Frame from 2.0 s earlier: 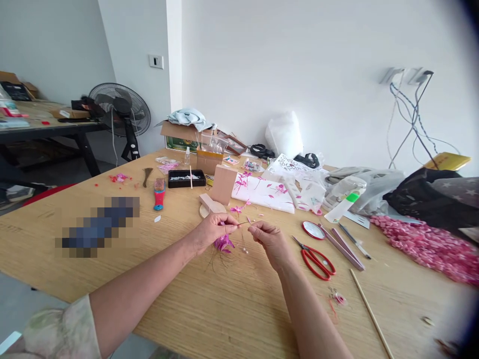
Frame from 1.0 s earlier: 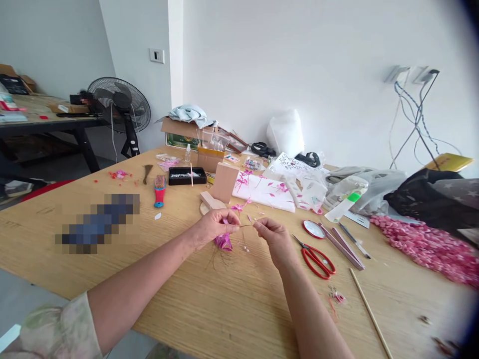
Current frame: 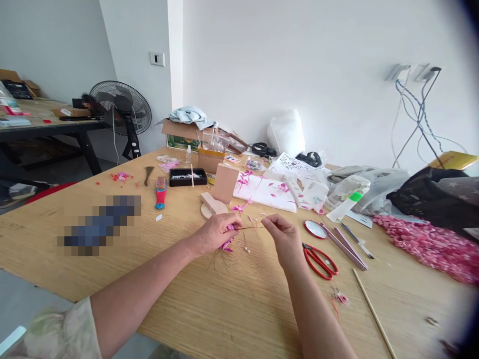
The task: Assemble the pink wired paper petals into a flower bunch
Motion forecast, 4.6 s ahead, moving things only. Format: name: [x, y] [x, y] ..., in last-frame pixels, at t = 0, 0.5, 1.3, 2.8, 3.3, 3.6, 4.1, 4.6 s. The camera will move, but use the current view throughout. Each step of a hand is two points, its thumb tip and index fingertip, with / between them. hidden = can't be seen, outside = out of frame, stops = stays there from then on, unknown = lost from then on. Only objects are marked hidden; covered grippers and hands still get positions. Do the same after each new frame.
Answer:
pink paper flower on a wire stem: [237, 228] [229, 216] [227, 214] [229, 219] [233, 217] [228, 215] [234, 222] [228, 214]
left hand: [238, 232]/[243, 232] [228, 219]/[230, 218] [227, 218]/[229, 217] [229, 223]/[231, 222] [236, 222]/[232, 218] [228, 219]/[231, 218] [235, 227]/[233, 223] [233, 218]/[230, 216]
right hand: [261, 219]/[264, 226] [254, 227]/[257, 235] [253, 229]/[257, 236] [252, 236]/[256, 243] [259, 225]/[263, 232] [252, 238]/[256, 245] [265, 221]/[268, 227] [276, 217]/[274, 215]

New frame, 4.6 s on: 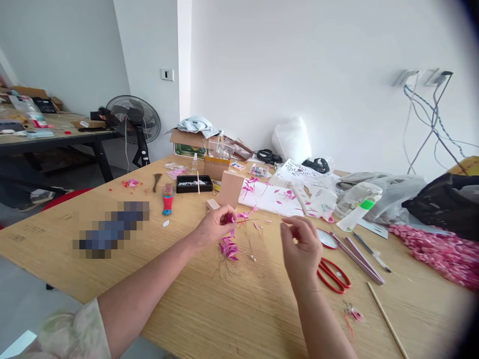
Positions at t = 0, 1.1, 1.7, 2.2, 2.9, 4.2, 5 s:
pink paper flower on a wire stem: [233, 221] [237, 225] [242, 229] [240, 226] [253, 217] [245, 220] [244, 221]
left hand: [238, 225]/[235, 223] [240, 228]/[239, 226] [246, 232]/[242, 229] [243, 230]/[240, 226] [232, 213]/[236, 212] [245, 228]/[246, 227] [244, 227]/[242, 230]
right hand: [282, 225]/[279, 223] [259, 230]/[256, 235] [255, 231]/[256, 236] [275, 230]/[273, 225] [251, 230]/[251, 235] [245, 232]/[245, 237] [245, 232]/[245, 239]

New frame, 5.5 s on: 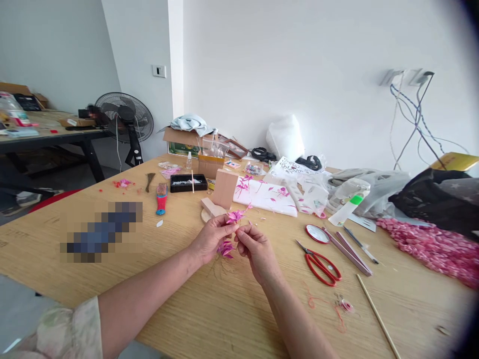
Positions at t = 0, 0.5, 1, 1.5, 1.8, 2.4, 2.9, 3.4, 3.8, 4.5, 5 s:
pink paper flower on a wire stem: [235, 219] [235, 219] [234, 217] [236, 218] [233, 217] [236, 219] [242, 218] [250, 217] [249, 220] [250, 218] [241, 218]
left hand: [238, 226]/[235, 228] [236, 226]/[233, 226] [237, 224]/[231, 227] [238, 224]/[233, 226] [235, 223]/[233, 224] [240, 229]/[237, 228] [238, 225]/[233, 229] [242, 230]/[240, 237] [245, 237]/[244, 244] [238, 230]/[238, 238] [240, 226]/[242, 227]
right hand: [238, 230]/[239, 237] [237, 231]/[237, 237] [243, 226]/[244, 231] [238, 228]/[240, 239] [243, 229]/[246, 236] [239, 229]/[242, 236] [240, 228]/[241, 234] [245, 229]/[248, 232] [245, 230]/[252, 235] [245, 231]/[246, 233] [243, 232]/[243, 234]

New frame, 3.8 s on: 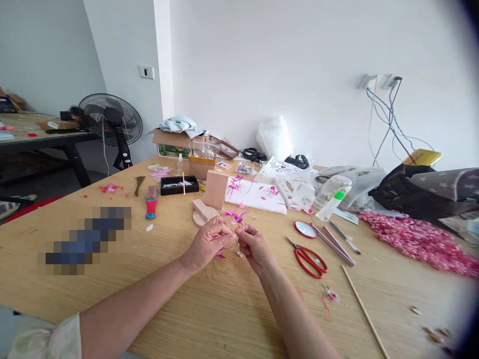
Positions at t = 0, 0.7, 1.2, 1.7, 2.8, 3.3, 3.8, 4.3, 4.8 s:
pink paper flower on a wire stem: [239, 219] [239, 217] [231, 217] [230, 218] [233, 220] [235, 218] [232, 219] stops
left hand: [234, 236]/[234, 243] [227, 230]/[228, 237] [230, 226]/[232, 227] [231, 225]/[233, 230] [231, 226]/[233, 227] stops
right hand: [235, 229]/[242, 234] [235, 230]/[236, 232] [233, 232]/[233, 234] [232, 231]/[231, 237] [230, 234]/[234, 237] [232, 233]/[236, 237] [231, 233]/[232, 238] stops

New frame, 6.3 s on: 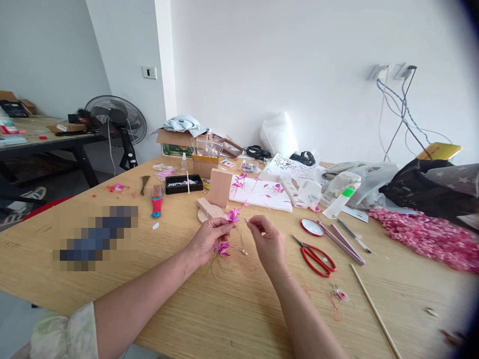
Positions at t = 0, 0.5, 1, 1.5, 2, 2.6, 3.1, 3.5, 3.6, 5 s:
pink paper flower on a wire stem: [233, 217] [225, 209] [234, 217] [234, 219] [235, 220] [236, 223] [226, 209] [234, 215] [235, 218] [236, 218]
left hand: [234, 224]/[234, 227] [226, 214]/[228, 215] [234, 226]/[238, 223] [235, 228]/[236, 232] [236, 224]/[234, 235] [238, 228]/[236, 236] [225, 213]/[230, 218] [232, 223]/[238, 224] [235, 226]/[240, 230] [235, 224]/[238, 231]
right hand: [251, 223]/[251, 224] [228, 238]/[224, 245] [245, 227]/[240, 218] [241, 230]/[235, 220] [243, 226]/[237, 227] [247, 224]/[243, 228] [237, 232]/[232, 235] [246, 227]/[244, 218] [243, 227]/[237, 226] [245, 227]/[239, 225]

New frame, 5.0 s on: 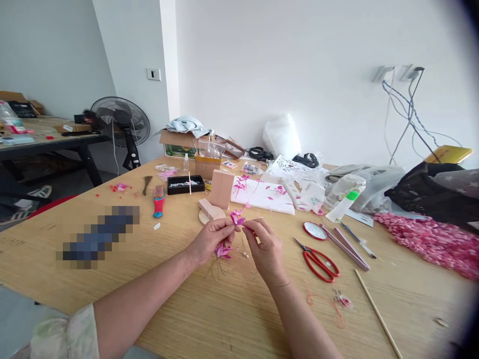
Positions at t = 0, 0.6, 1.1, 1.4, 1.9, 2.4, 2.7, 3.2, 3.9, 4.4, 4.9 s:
pink paper flower on a wire stem: [237, 220] [232, 215] [236, 226] [238, 227] [230, 216] [236, 228] [228, 221] [234, 226] [233, 225] [236, 232] [235, 233]
left hand: [237, 226]/[239, 233] [229, 219]/[235, 224] [235, 230]/[238, 236] [236, 232]/[237, 241] [228, 221]/[230, 226] [237, 230]/[239, 237] [231, 222]/[232, 227] [234, 227]/[236, 234] [232, 227]/[235, 232] [237, 232]/[238, 238] [238, 233]/[238, 240]
right hand: [246, 229]/[240, 227] [247, 229]/[242, 232] [240, 231]/[238, 225] [245, 228]/[242, 231] [235, 238]/[230, 240] [247, 229]/[240, 230] [274, 219]/[270, 220] [248, 229]/[242, 219] [263, 222]/[258, 225] [244, 230]/[238, 226] [241, 233]/[237, 236]

